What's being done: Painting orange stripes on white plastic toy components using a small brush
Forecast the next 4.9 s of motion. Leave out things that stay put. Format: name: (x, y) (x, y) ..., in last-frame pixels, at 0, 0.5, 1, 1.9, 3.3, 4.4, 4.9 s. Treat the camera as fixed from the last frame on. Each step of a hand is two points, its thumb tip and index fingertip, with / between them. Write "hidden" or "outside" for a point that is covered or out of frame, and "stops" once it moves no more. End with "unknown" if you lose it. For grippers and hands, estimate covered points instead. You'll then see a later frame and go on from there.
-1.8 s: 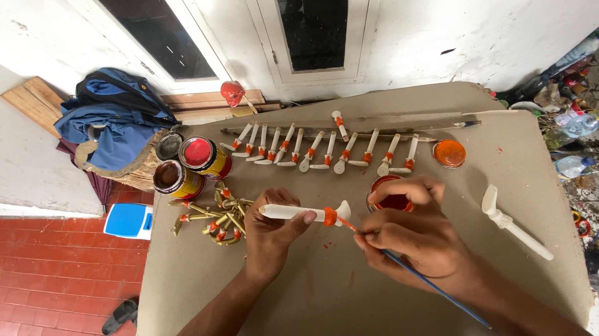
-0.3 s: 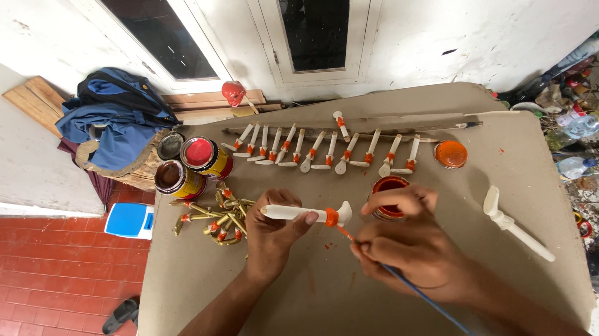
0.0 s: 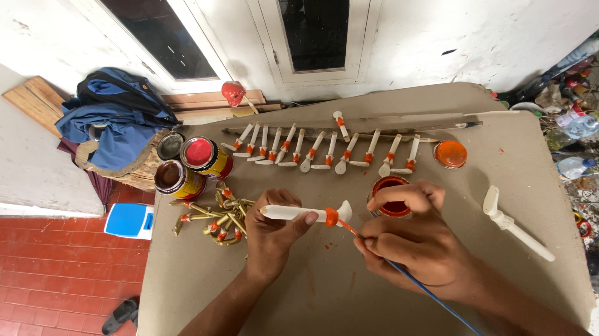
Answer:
white toy limb with orange band: (306, 215) (306, 214) (307, 213) (308, 213) (319, 207) (311, 215) (315, 212)
small blue paintbrush: (410, 277) (408, 277) (406, 279) (400, 282) (406, 280) (488, 192) (414, 190)
left hand: (316, 215)/(285, 222) (316, 215)/(287, 222) (316, 215)/(289, 221) (317, 215)/(287, 222) (320, 219)/(310, 205) (316, 221)/(302, 205) (316, 217)/(306, 200)
right hand: (358, 238)/(391, 257) (358, 238)/(393, 260) (357, 241)/(393, 263) (354, 244)/(389, 264) (356, 236)/(393, 259) (437, 197)/(439, 193) (386, 195)/(399, 196)

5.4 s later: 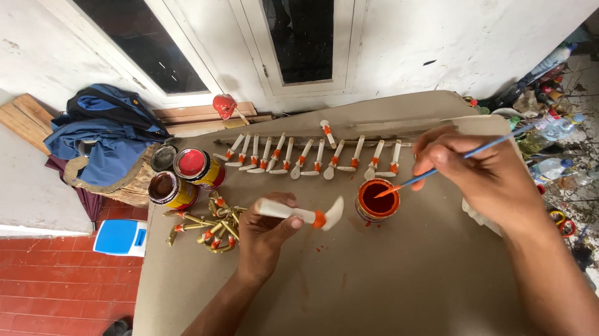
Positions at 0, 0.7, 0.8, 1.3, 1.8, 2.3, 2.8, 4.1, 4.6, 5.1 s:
small blue paintbrush: (454, 161) (405, 246) (406, 245) (406, 247) (393, 261) (393, 247) (395, 253) (386, 255) (392, 247) (394, 247)
left hand: (301, 221)/(291, 213) (307, 227)/(285, 220) (307, 227)/(285, 221) (307, 228)/(284, 222) (307, 226)/(276, 225) (308, 223)/(287, 216) (308, 223)/(290, 215) stops
right hand: (432, 154)/(413, 172) (345, 244)/(368, 247) (345, 237)/(368, 241) (344, 239)/(370, 242) (337, 242)/(358, 247) (341, 226)/(364, 234) (342, 232)/(365, 240) (340, 228)/(361, 238) (341, 219)/(365, 229) (341, 216)/(367, 228)

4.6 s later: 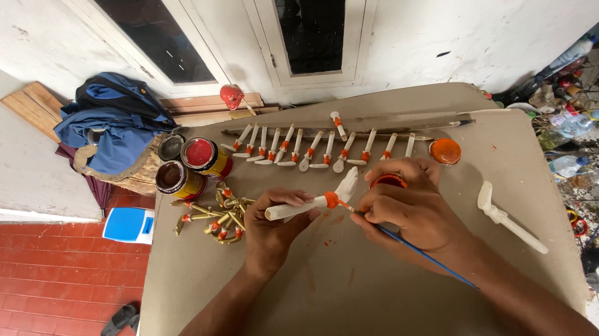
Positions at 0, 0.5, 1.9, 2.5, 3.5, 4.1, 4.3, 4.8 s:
white toy limb with orange band: (314, 204) (315, 205) (303, 215) (304, 223) stops
small blue paintbrush: (407, 245) (409, 245) (406, 262) (395, 270) (390, 269) (382, 280) (378, 276) (387, 267)
left hand: (317, 215)/(302, 208) (318, 217)/(302, 207) (318, 214)/(299, 218) (317, 219)/(297, 219) (318, 216)/(288, 222) stops
right hand: (353, 214)/(379, 225) (354, 210)/(381, 224) (348, 233)/(378, 245) (337, 248)/(367, 255) (333, 241)/(361, 250) (328, 252)/(353, 262) (329, 247)/(354, 258) (332, 238)/(360, 248)

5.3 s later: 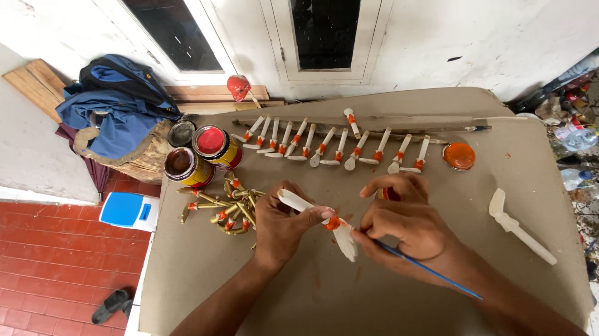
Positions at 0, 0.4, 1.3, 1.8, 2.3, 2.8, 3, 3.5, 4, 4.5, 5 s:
white toy limb with orange band: (320, 217) (318, 213) (319, 211) (321, 209) (321, 207) (321, 208) (323, 208) (330, 209) stops
small blue paintbrush: (412, 260) (405, 275) (416, 259) (417, 261) (415, 262) (411, 270) (422, 259) (429, 256) (425, 266) (425, 269) (431, 258)
left hand: (333, 211)/(308, 212) (335, 213)/(314, 211) (336, 217)/(320, 207) (335, 215)/(321, 206) (333, 215)/(322, 202) (333, 215)/(322, 202) (333, 215)/(323, 202) (332, 215)/(325, 205) stops
right hand: (352, 228)/(380, 242) (348, 242)/(377, 253) (358, 226)/(390, 239) (360, 226)/(391, 241) (358, 231)/(388, 243) (357, 236)/(386, 247) (364, 221)/(396, 238) (368, 221)/(403, 235) (368, 223)/(399, 240) (368, 226)/(401, 243) (373, 217)/(404, 235)

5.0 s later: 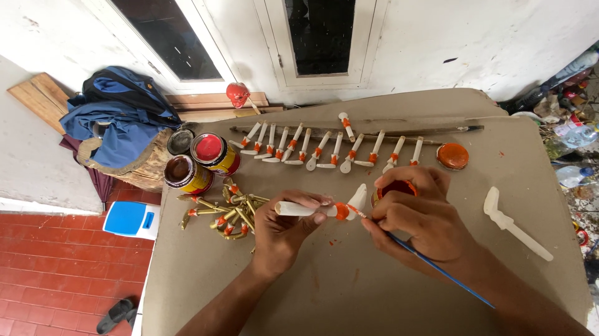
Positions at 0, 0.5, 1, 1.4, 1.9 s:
small blue paintbrush: (420, 256) (408, 271) (421, 259) (415, 271) (418, 267)
right hand: (364, 217)/(393, 234) (354, 237)/(386, 249) (364, 222)/(395, 237) (359, 232)/(392, 245) (361, 229)/(394, 243)

